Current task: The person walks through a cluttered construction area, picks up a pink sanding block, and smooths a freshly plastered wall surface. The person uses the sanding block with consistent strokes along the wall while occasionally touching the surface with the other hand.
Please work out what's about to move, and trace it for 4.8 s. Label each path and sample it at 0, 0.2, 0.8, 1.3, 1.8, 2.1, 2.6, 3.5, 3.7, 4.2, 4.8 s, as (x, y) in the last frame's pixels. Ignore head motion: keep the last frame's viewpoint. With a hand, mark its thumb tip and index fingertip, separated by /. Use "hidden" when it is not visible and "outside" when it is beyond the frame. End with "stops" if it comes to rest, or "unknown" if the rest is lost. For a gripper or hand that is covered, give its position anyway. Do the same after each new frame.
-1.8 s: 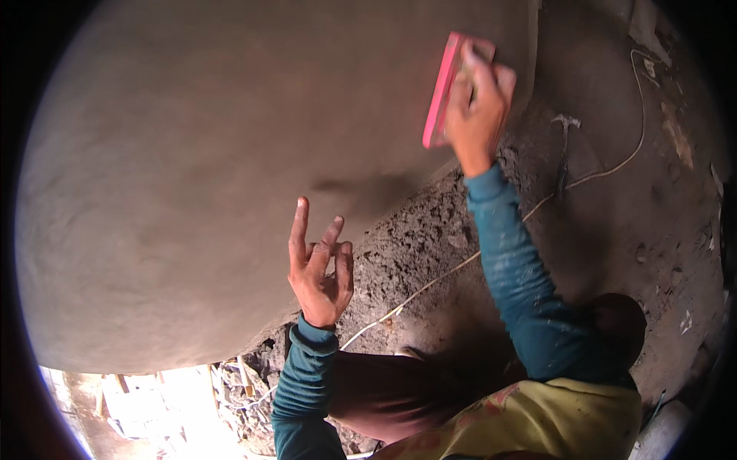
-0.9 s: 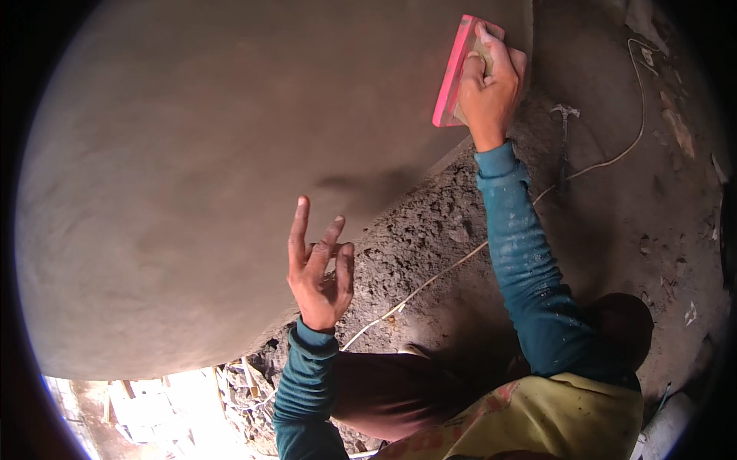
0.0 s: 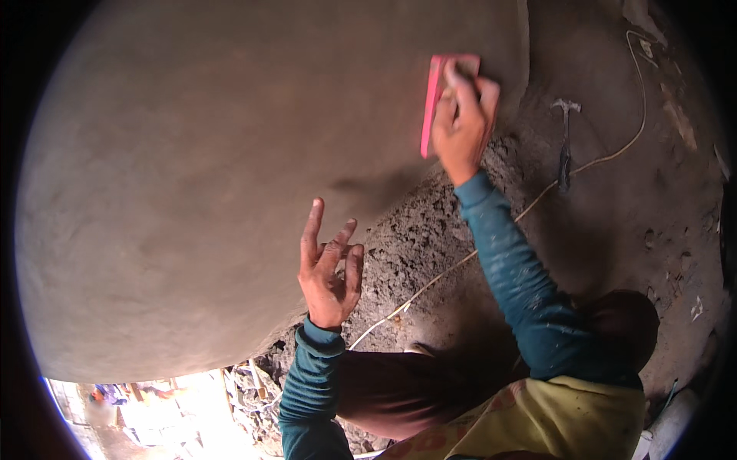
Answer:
pink sanding block: (450, 105) (440, 108) (429, 88) (398, 117) (395, 102) (419, 93) (416, 102) (405, 159) (394, 166) (405, 130) (361, 191)
left hand: (348, 247)/(348, 225) (352, 249)/(351, 234) (349, 243)/(348, 221) (346, 238)/(346, 215) (337, 244)/(334, 222) (335, 244)/(331, 224) (341, 246)/(339, 228) (338, 250)/(335, 229) (326, 248)/(322, 227) (318, 253)/(314, 233) (307, 258)/(301, 237)
right hand: (447, 98)/(446, 65) (443, 98)/(443, 66) (417, 93)/(414, 50) (390, 125)/(372, 88) (387, 113)/(368, 77) (411, 91)/(398, 58) (421, 93)/(408, 58) (397, 167)/(389, 136) (393, 169)/(378, 140) (401, 134)/(393, 101) (364, 207)/(342, 190)

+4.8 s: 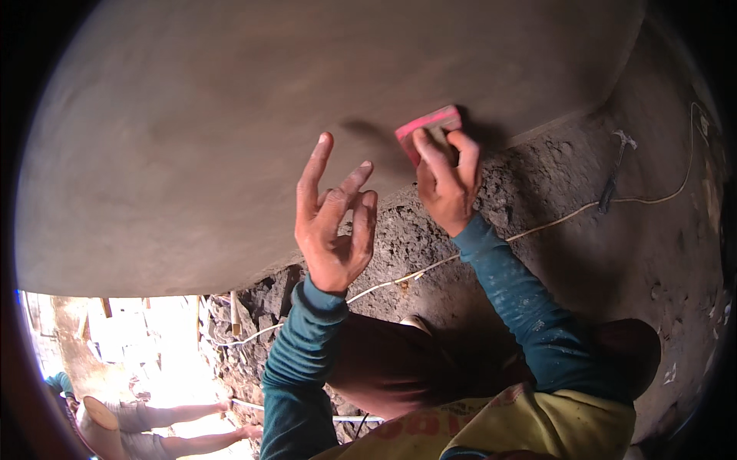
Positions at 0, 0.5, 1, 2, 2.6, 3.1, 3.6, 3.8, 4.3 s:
pink sanding block: (432, 138) (418, 125) (342, 174) (355, 165) (360, 137) (500, 121) (459, 146) (485, 136) (476, 133)
left hand: (357, 192)/(360, 165) (340, 199)/(334, 168) (304, 210)/(283, 178) (280, 210)/(266, 186) (276, 214)/(264, 185) (294, 206)/(284, 179) (341, 194)/(344, 166) stops
right hand: (427, 157)/(415, 130) (406, 141)/(397, 103) (342, 183)/(327, 169) (361, 185)/(330, 166) (356, 165)/(332, 138) (498, 117)/(514, 86) (458, 140)/(476, 105) (486, 133)/(506, 100) (465, 136)/(476, 103)

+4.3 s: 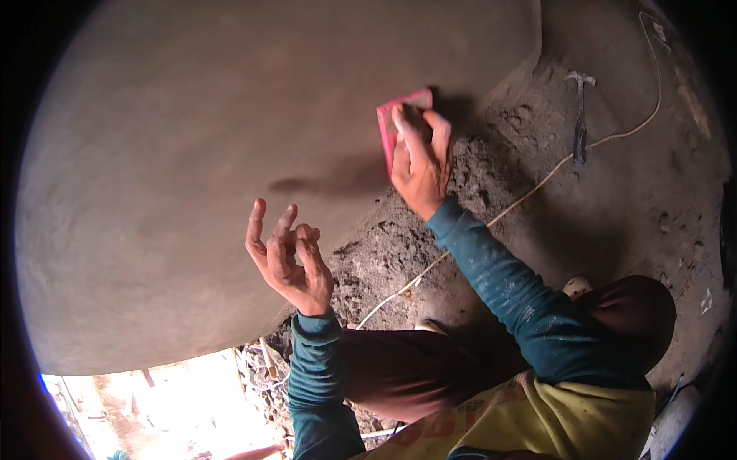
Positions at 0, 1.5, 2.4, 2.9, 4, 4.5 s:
pink sanding block: (410, 136) (398, 132) (404, 123) (417, 103) (409, 68) (451, 49)
left hand: (296, 229)/(290, 209) (320, 225)/(304, 205) (330, 222)/(314, 201) (313, 233)/(303, 211) (342, 211)/(344, 199) (347, 216)/(351, 203)
right hand: (403, 142)/(396, 108) (425, 115)/(425, 93) (421, 103)/(421, 81) (425, 108)/(415, 69) (417, 70)/(405, 28) (434, 50)/(430, 11)

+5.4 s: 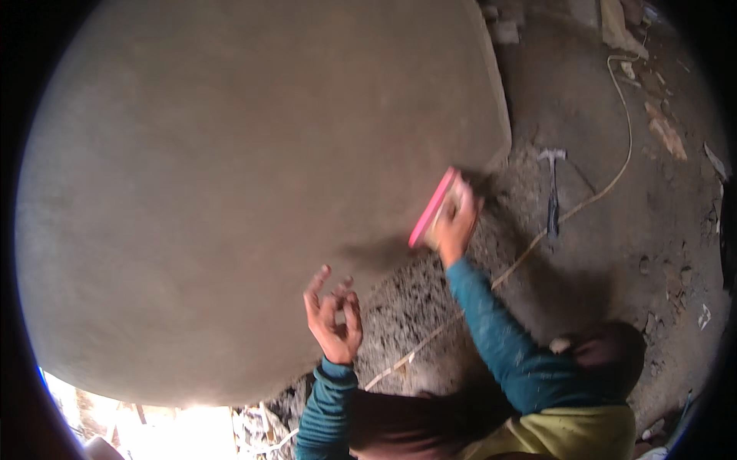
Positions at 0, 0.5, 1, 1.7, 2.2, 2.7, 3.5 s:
pink sanding block: (440, 209) (433, 175) (378, 16) outside hidden outside hidden
left hand: (348, 295)/(351, 292) (362, 291)/(365, 280) (329, 260)/(334, 246) (181, 209)/(149, 140) (206, 130)/(172, 59) (321, 136)/(303, 63) (511, 81)/(440, 25)
right hand: (449, 195)/(453, 168) (441, 160)/(448, 123) (378, 5)/outside outside unknown

